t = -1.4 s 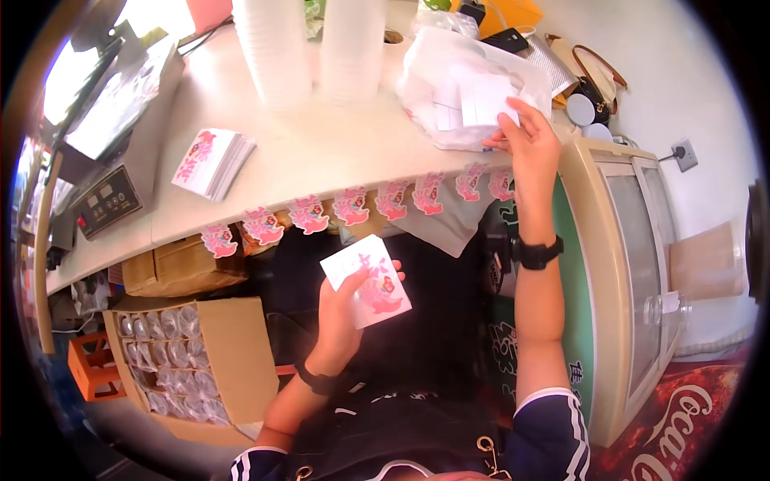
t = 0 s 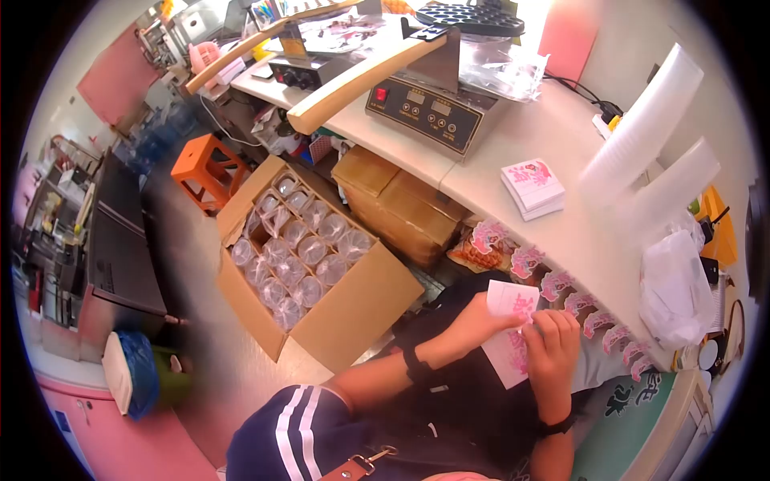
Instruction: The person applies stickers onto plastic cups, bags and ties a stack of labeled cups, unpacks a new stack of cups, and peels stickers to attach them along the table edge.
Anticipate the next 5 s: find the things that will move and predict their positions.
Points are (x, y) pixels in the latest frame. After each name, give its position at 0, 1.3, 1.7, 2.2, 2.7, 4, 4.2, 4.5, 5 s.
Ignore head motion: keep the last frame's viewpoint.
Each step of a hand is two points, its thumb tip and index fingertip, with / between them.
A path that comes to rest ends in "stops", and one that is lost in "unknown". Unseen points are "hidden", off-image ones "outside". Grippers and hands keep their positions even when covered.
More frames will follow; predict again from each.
small bunch of pink sticker sheets: (511, 301) (492, 298) (555, 319) (566, 344) (557, 340) (376, 251) (431, 264) (513, 311) (546, 334)
white sticker backing sheet: (508, 357) (648, 308) hidden hidden hidden hidden hidden hidden hidden
white sticker backing sheet: hidden (483, 310) (556, 352) (573, 369) (563, 366) (415, 286) (465, 305) (678, 309) hidden
pink cartoon sticker: (519, 351) (460, 216) stops
pink cartoon sticker: hidden (483, 307) (554, 352) (572, 369) (564, 365) (428, 192) stops
left hand: (521, 317)/(525, 305) (486, 285)/(491, 277) (555, 334)/(555, 316) (567, 364)/(569, 335) (562, 359)/(565, 332) (392, 260)/(392, 252) (437, 272)/(439, 263) (508, 302)/(516, 290) (545, 330)/(546, 316)
right hand: (531, 335)/(533, 324) (654, 317)/(659, 315) (635, 332)/(644, 325) (588, 361)/(598, 356) (577, 361)/(590, 359) (449, 212)/(465, 191) (496, 299)/(498, 276) (686, 316)/(691, 313) (678, 286)/(691, 279)

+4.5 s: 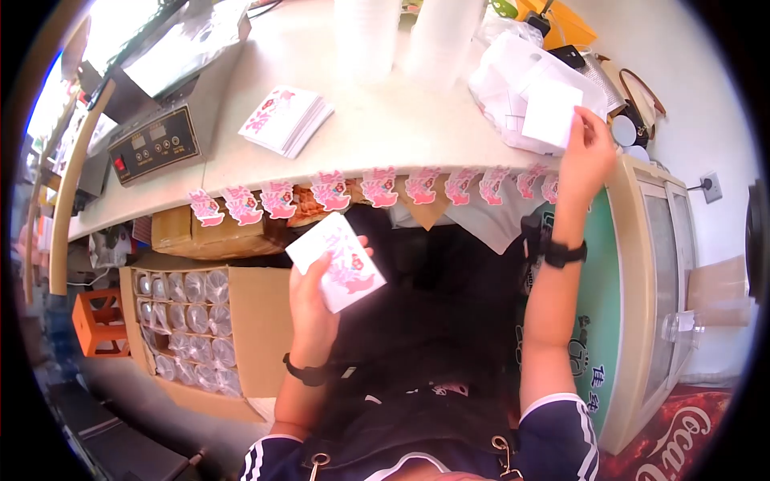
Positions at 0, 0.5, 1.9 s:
small bunch of pink sticker sheets: (334, 261) (390, 255) (455, 118)
tall stack of translucent plastic cups: (443, 38) (443, 38) (443, 18)
left hand: (326, 254)/(336, 228) (391, 247)/(386, 229) (399, 247)/(396, 200)
right hand: (567, 115)/(571, 108) (534, 91)/(547, 75) (412, 52)/(452, 26)

